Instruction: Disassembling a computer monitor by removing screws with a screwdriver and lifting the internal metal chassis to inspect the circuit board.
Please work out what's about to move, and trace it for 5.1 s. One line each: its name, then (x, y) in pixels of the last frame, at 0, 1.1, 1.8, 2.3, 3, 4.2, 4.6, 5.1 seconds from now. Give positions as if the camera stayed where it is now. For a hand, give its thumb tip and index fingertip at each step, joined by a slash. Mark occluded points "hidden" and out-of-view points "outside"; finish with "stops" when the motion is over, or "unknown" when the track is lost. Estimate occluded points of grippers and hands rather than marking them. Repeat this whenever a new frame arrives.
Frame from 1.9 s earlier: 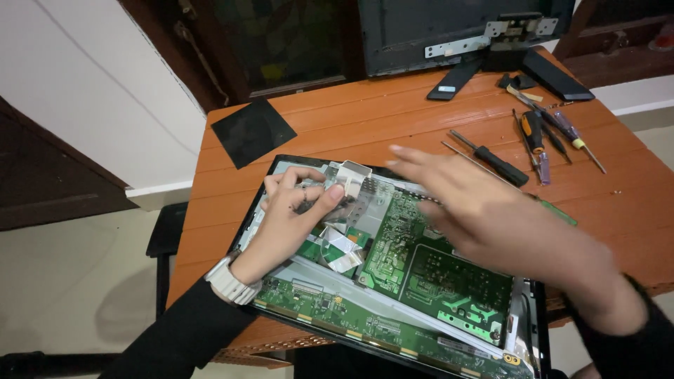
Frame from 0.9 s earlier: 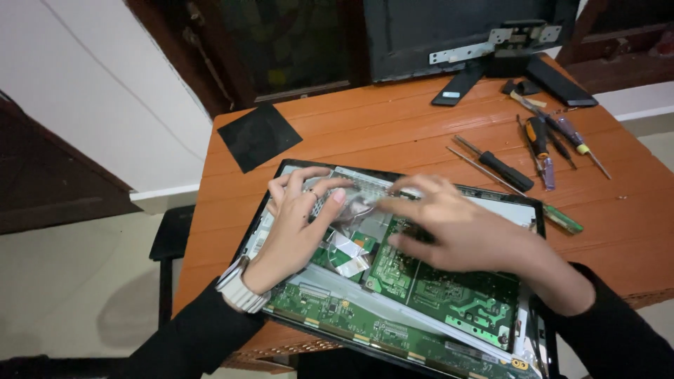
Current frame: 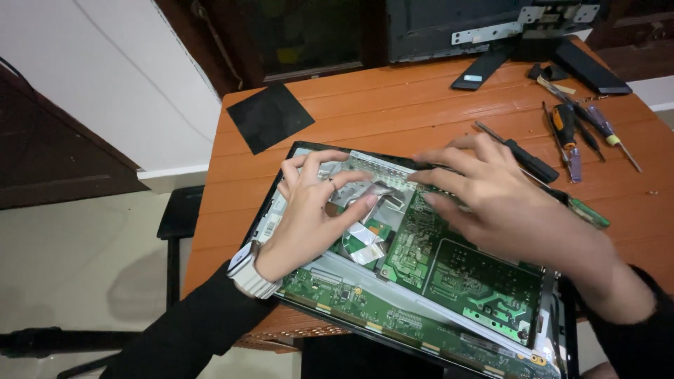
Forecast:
perforated metal chassis with circuit boards: (430, 251) (418, 246) (413, 242) (410, 217) (398, 187) (409, 177) (427, 178) (423, 178)
left hand: (375, 201)/(376, 185) (360, 193)/(369, 193) (339, 168)/(350, 170) (330, 175)/(335, 180) (301, 161)/(308, 166) (303, 165)/(310, 169) (307, 169)/(309, 178) (314, 179)/(316, 179)
right hand: (428, 209)/(411, 183) (463, 324)/(422, 209) (481, 338)/(444, 191) (510, 297)/(445, 153) (482, 248)/(458, 151) (484, 243)/(465, 149) (534, 186)/(565, 79) (537, 179)/(536, 118)

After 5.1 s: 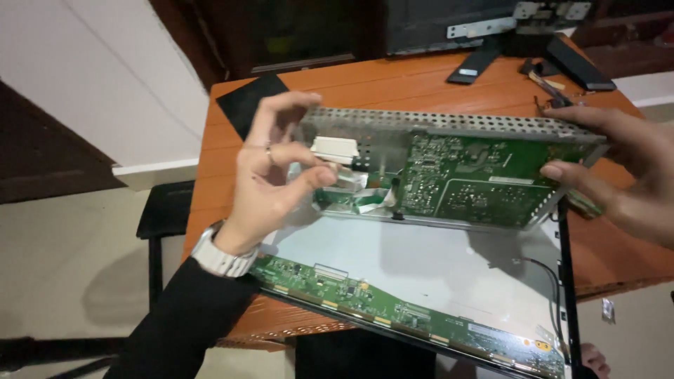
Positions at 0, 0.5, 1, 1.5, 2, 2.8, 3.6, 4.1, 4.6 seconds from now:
perforated metal chassis with circuit boards: (440, 168) (442, 176) (423, 176) (411, 188) (396, 185) (391, 182) (393, 184) (397, 190) (406, 188)
black cable with white connector: (546, 270) (546, 270) (546, 270) (546, 270) (550, 281) (536, 274) (572, 304) (573, 309) (564, 290)
left hand: (333, 170)/(333, 170) (327, 162)/(327, 160) (301, 126)/(315, 110) (302, 117)/(336, 142) (305, 114)/(332, 132) (308, 112)/(325, 132) (306, 115)/(329, 131) (297, 117)/(320, 121) (276, 130)/(304, 140)
right hand: (548, 170)/(548, 109) (558, 194)/(572, 137) (539, 169)/(556, 115) (580, 174)/(546, 133) (560, 277)/(538, 256) (540, 260)/(525, 256) (603, 292)/(588, 289) (606, 301)/(591, 297) (573, 272)/(566, 271)

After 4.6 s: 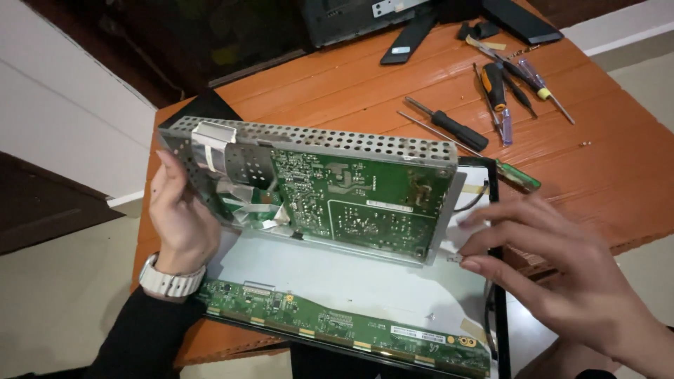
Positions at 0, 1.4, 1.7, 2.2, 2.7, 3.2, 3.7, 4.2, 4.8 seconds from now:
perforated metal chassis with circuit boards: (316, 189) (320, 222) (326, 215) (354, 252) (373, 249) (371, 248) (370, 244) (379, 248) (378, 262)
black-framed LCD monitor panel: (342, 265) (342, 265) (342, 265) (342, 265) (342, 265) (342, 265) (342, 265) (357, 259) (372, 272)
black cable with white connector: (482, 276) (488, 308) (489, 311) (507, 291) (501, 305) (486, 301) (496, 303) (490, 315) (476, 319)
left hand: (163, 156)/(195, 161) (190, 159)/(226, 191) (224, 174)/(233, 152) (242, 174)/(256, 144) (398, 341)/(421, 177) (383, 333)/(389, 196) (370, 331)/(391, 168) (375, 339)/(384, 175) (354, 346)/(377, 183)
right hand: (469, 260)/(468, 258) (510, 294)/(489, 292) (522, 305)/(503, 299) (542, 265)/(538, 266) (516, 290)/(509, 282) (500, 287)/(492, 276) (511, 291)/(506, 285) (504, 303)/(494, 302) (492, 302)/(486, 307)

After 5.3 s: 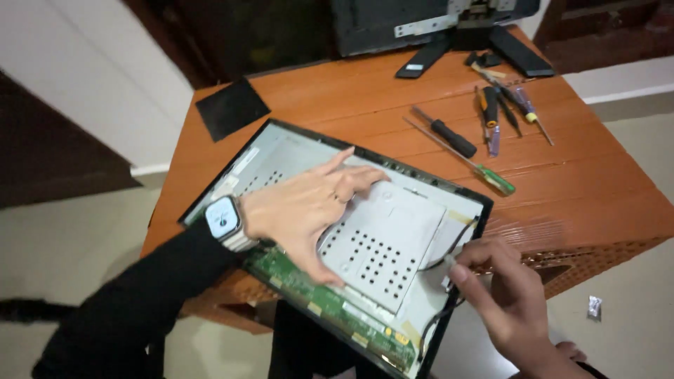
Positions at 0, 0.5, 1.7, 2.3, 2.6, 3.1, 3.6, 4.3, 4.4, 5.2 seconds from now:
perforated metal chassis with circuit boards: (342, 226) (340, 224) (353, 188) (355, 188) stops
black-framed LCD monitor panel: (342, 237) (342, 244) (356, 203) (357, 203) (363, 201) stops
black cable with white connector: (453, 293) (447, 301) (407, 225) (416, 225) (420, 227) (420, 228) (424, 239) stops
left hand: (338, 285)/(340, 208) (273, 287)/(259, 246) (290, 225)/(251, 193) (291, 224)/(254, 193) (303, 223)/(253, 192) (305, 224)/(256, 191) (306, 225)/(251, 192) (304, 227)/(255, 193) stops
right hand: (457, 269)/(457, 273) (458, 284)/(455, 281) (436, 206)/(432, 209) (445, 206)/(447, 213) (444, 213)/(449, 216) (448, 215)/(437, 214) (439, 223)/(450, 225) (431, 221)/(450, 225) (431, 220)/(450, 225) (429, 223)/(435, 226)

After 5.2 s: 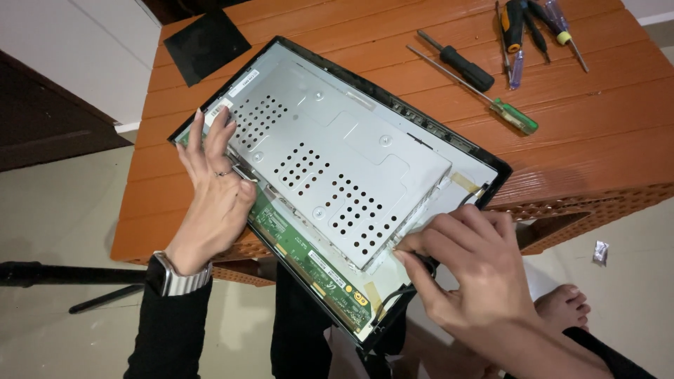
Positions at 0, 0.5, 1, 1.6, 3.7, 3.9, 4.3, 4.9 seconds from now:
black-framed LCD monitor panel: (337, 181) (338, 182) (339, 183) (338, 183) (339, 183) (340, 179) (347, 182) (362, 177)
left hand: (247, 182)/(237, 126) (274, 188)/(255, 127) (276, 188)/(259, 129) (275, 188)/(260, 131) (216, 177)/(200, 126) (184, 154)/(212, 128) (190, 61)/(189, 48) (212, 46)/(227, 40)
right hand: (399, 250)/(405, 257) (399, 248)/(402, 251) (400, 246)/(400, 249) (399, 250)/(399, 251) (596, 303)/(609, 297) (559, 287)/(572, 275) (508, 148)/(540, 156) (527, 162)/(552, 141)

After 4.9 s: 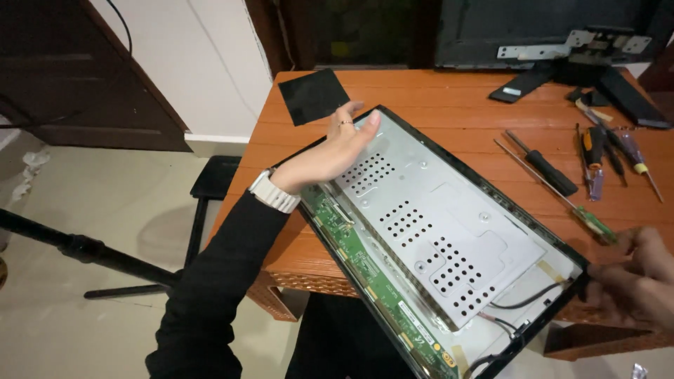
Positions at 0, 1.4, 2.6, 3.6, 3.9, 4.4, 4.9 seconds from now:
perforated metal chassis with circuit boards: (434, 223) (413, 205) (417, 205) (431, 216) (430, 215) (431, 216) (413, 208)
left hand: (375, 114)/(359, 104) (350, 198)/(399, 120) (340, 179)/(391, 94) (346, 205)/(401, 116) (344, 206)/(401, 118) stops
right hand: (593, 266)/(621, 253) (504, 344)/(575, 241) (442, 312)/(529, 215) (463, 327)/(533, 213) (458, 322)/(529, 212) (455, 331)/(523, 217) (328, 259)/(346, 220)

